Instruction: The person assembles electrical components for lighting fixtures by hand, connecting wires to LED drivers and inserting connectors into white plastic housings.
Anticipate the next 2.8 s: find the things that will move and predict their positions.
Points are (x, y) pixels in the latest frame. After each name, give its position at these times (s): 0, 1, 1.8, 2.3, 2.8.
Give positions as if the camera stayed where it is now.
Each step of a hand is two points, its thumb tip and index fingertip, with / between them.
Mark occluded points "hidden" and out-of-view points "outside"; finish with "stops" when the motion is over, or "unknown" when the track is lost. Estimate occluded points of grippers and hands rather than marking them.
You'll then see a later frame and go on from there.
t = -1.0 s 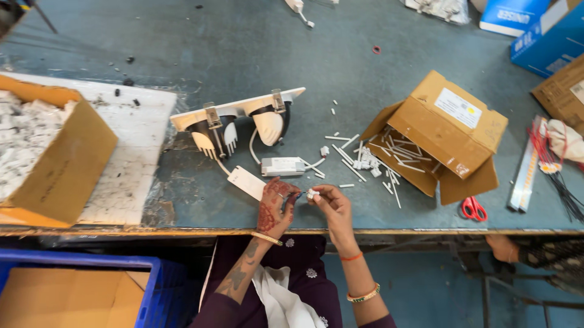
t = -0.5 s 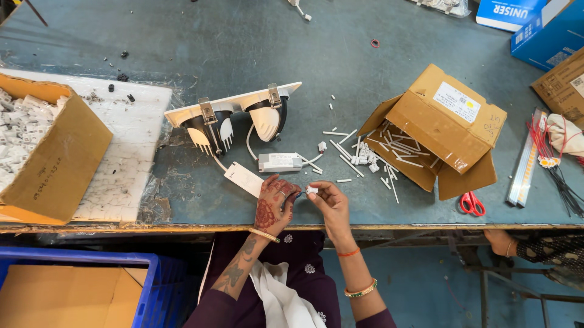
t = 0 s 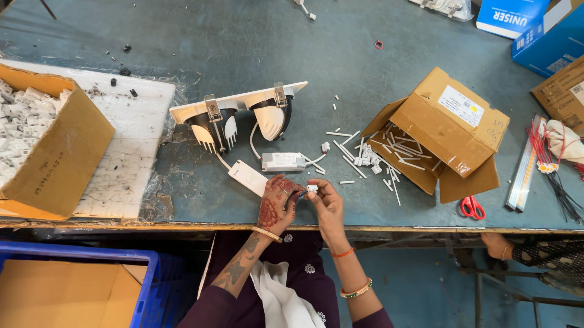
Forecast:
small white plastic connector: (312, 189) (312, 194) (306, 199) (311, 197) (311, 199)
right hand: (308, 193)/(309, 183) (314, 196)/(311, 189) (309, 201)/(306, 195) stops

